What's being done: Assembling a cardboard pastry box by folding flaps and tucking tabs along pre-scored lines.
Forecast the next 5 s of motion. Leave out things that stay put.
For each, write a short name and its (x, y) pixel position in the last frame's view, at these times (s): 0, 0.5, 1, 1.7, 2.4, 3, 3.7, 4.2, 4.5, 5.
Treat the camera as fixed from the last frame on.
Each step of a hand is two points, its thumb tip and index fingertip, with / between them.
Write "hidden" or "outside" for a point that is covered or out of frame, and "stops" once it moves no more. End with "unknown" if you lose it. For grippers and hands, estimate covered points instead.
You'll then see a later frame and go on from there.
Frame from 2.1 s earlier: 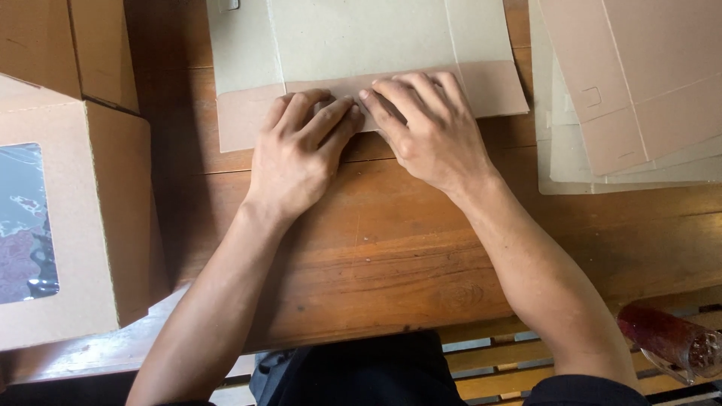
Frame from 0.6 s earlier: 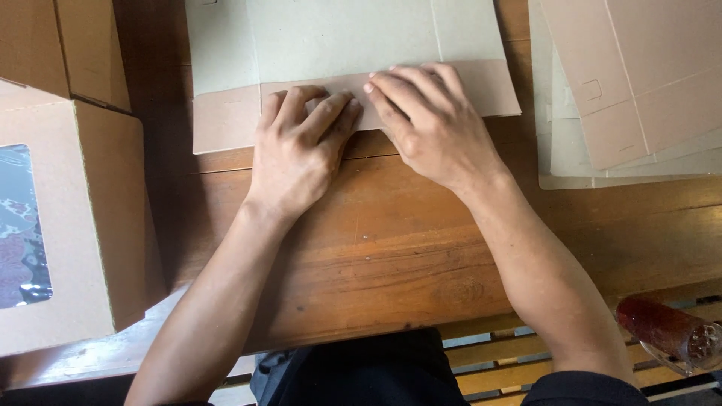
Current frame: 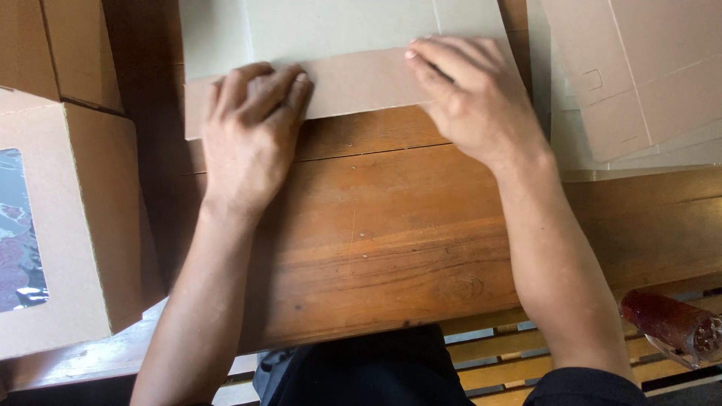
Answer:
flat cardboard box blank with grey-green inside: (343, 36) (341, 29) (350, 30) (341, 34) (352, 40) (325, 26) (342, 13) (360, 13) (358, 23) (359, 15)
left hand: (304, 84)/(305, 75) (265, 77)/(268, 64) (266, 85)/(270, 70) (306, 108)/(309, 71) (335, 129)/(349, 98) (305, 93)/(314, 78) (264, 70)/(269, 65) (277, 91)/(250, 50) (299, 112)/(240, 33) (231, 127)/(221, 99)
right hand: (417, 78)/(405, 56) (448, 73)/(442, 50) (444, 92)/(431, 46) (390, 107)/(379, 72) (366, 110)/(354, 89) (408, 96)/(393, 75) (470, 64)/(462, 44) (493, 68)/(478, 40) (417, 136)/(455, 24) (436, 78)/(459, 67)

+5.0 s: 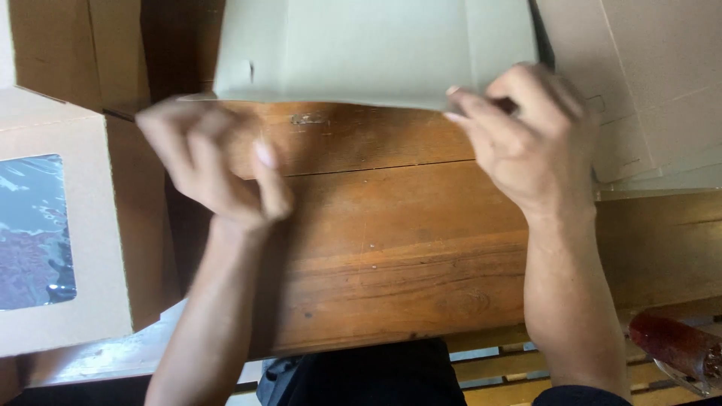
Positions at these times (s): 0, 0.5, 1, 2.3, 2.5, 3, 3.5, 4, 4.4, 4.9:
flat cardboard box blank with grey-green inside: (376, 43) (343, 61) (346, 68) (350, 69) (348, 69) (357, 66) (360, 67) (334, 63) (332, 66) (327, 68)
left hand: (264, 141)/(254, 116) (314, 122)/(303, 105) (334, 145)/(339, 112) (311, 106)/(325, 152) (316, 110)/(324, 149) (304, 100)/(319, 147) (260, 93)/(278, 138) (272, 91)/(318, 142) (316, 107)/(320, 153) (341, 125)/(344, 178)
right hand: (445, 100)/(466, 90) (390, 195)/(400, 138) (393, 172)/(410, 85) (373, 138)/(353, 106) (358, 140)/(350, 107) (377, 132)/(364, 102) (379, 132)/(363, 101) (387, 127)/(372, 103) (386, 131)/(367, 108) (377, 135)/(364, 108)

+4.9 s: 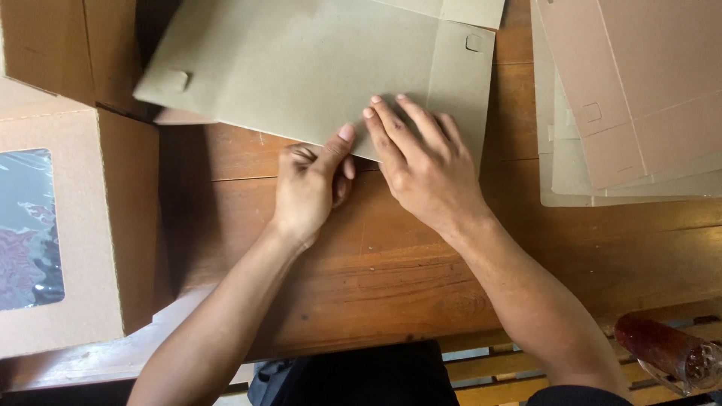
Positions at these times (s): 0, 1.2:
flat cardboard box blank with grey-green inside: (336, 68) (302, 75)
left hand: (349, 126)/(350, 180) (370, 142)/(379, 180)

